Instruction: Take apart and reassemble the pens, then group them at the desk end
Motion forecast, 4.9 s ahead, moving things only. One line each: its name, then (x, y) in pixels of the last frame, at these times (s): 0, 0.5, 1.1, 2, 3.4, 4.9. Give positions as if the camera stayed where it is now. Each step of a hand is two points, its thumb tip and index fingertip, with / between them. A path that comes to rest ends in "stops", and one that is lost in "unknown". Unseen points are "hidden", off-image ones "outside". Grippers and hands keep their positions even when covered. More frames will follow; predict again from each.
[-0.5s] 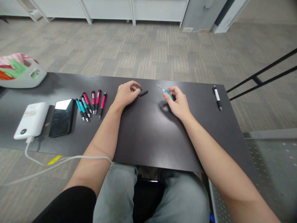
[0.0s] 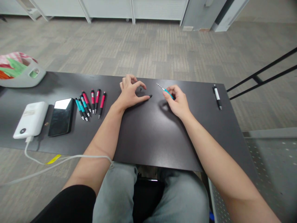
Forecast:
black pen grip: (148, 97) (151, 95) (146, 90) stops
left hand: (151, 97)/(144, 90) (157, 99)/(146, 98) (151, 96)/(147, 88) (160, 89)/(155, 88) (156, 93)/(154, 89) (162, 95)/(162, 96)
right hand: (160, 92)/(166, 94) (160, 92)/(166, 94) (159, 92)/(165, 94) (158, 95)/(163, 96) (162, 89)/(165, 93) (166, 83)/(168, 90)

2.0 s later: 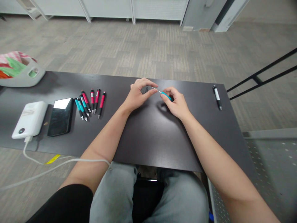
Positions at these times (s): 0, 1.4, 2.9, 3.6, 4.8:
teal pen barrel: (167, 95) hidden hidden (174, 89) (172, 92)
left hand: (159, 90)/(155, 88) (156, 93)/(154, 89) (162, 95)/(162, 97) (162, 103)/(165, 102) (152, 88)/(154, 89)
right hand: (157, 95)/(163, 96) (162, 89)/(165, 93) (166, 83)/(168, 90) (172, 82)/(171, 84) (166, 92)/(172, 79)

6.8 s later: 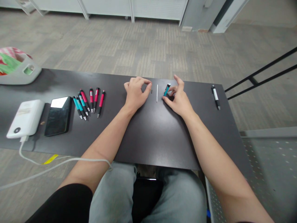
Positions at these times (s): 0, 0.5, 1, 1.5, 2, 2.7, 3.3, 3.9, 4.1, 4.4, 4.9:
teal pen barrel: (167, 90) (166, 91) (166, 90) (178, 84) (183, 81) (174, 87) (172, 88) (168, 90) (166, 92) (165, 92) (169, 87)
thin white ink refill: (157, 93) (157, 93) (157, 93) (158, 91) (167, 100) (159, 84) (160, 87) (159, 89) (156, 88) (155, 86) (167, 77)
left hand: (150, 82)/(150, 85) (117, 65)/(120, 74) (144, 77)/(140, 82) (161, 100)/(159, 100) (160, 102)/(160, 99) (148, 86)/(150, 88) (150, 86)/(151, 89) (156, 88)/(155, 87) (159, 88)/(157, 85) (162, 88)/(156, 80) (150, 91)/(150, 89)
right hand: (160, 97)/(169, 77) (185, 78)/(186, 78) (162, 92)/(167, 87) (173, 83)/(178, 84) (179, 74)/(177, 74) (169, 85)/(168, 86) (168, 87)/(167, 88) (163, 90)/(162, 89) (162, 91)/(160, 90) (161, 93)/(158, 90) (166, 88)/(165, 85)

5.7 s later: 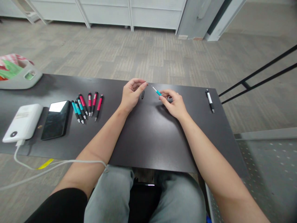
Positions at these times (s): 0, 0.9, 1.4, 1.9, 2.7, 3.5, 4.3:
black pen grip: (143, 95) (141, 93) (140, 92) (144, 88) (150, 88) (154, 92) (155, 93)
small metal spring: (149, 84) (152, 90) (155, 86) (154, 87) hidden hidden hidden
left hand: (150, 82)/(143, 83) (157, 92)/(152, 88) (143, 95)/(142, 91) (147, 85)/(143, 84) (152, 84)/(143, 84) (156, 91)/(149, 89) (157, 92)/(150, 90)

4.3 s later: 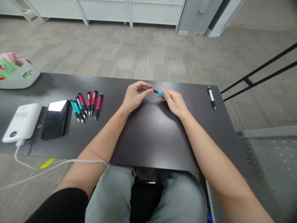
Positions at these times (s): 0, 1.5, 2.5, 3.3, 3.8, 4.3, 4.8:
silver cone pen tip: hidden hidden (137, 87) (150, 87) (151, 88) stops
left hand: (157, 90)/(150, 88) (158, 88)/(151, 94) (142, 88)/(139, 83) (155, 88)/(149, 87) (154, 90)/(150, 87) (154, 84)/(148, 89) (155, 87)/(149, 92)

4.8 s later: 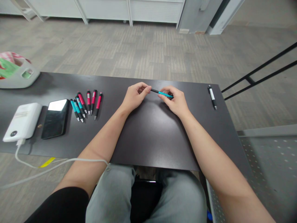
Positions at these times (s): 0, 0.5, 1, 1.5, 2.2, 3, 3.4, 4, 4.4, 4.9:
teal pen barrel: (166, 95) (166, 94) (164, 96) (165, 95) (165, 96) (172, 89) (206, 85) (233, 78) (213, 84) (202, 91)
black pen grip: (155, 90) (155, 91) (153, 94) (154, 93) (154, 93) (160, 85) (200, 78) (214, 83) (210, 98) hidden
silver cone pen tip: (150, 89) (150, 90) (148, 93) (149, 92) (150, 92) (154, 83) (196, 74) (207, 85) hidden hidden
left hand: (155, 86)/(149, 91) (156, 86)/(149, 92) (154, 86)/(146, 97) (153, 86)/(146, 96) (151, 86)/(146, 95) (150, 91)/(149, 82) (151, 94)/(151, 91) (152, 94)/(151, 95) stops
right hand: (156, 95)/(159, 94) (157, 92)/(158, 97) (154, 96)/(157, 96) (156, 94)/(157, 98) (155, 93)/(157, 100) (164, 90)/(169, 89) (203, 86)/(205, 85) (220, 75)/(220, 77) (207, 88)/(209, 89) (203, 96)/(205, 96)

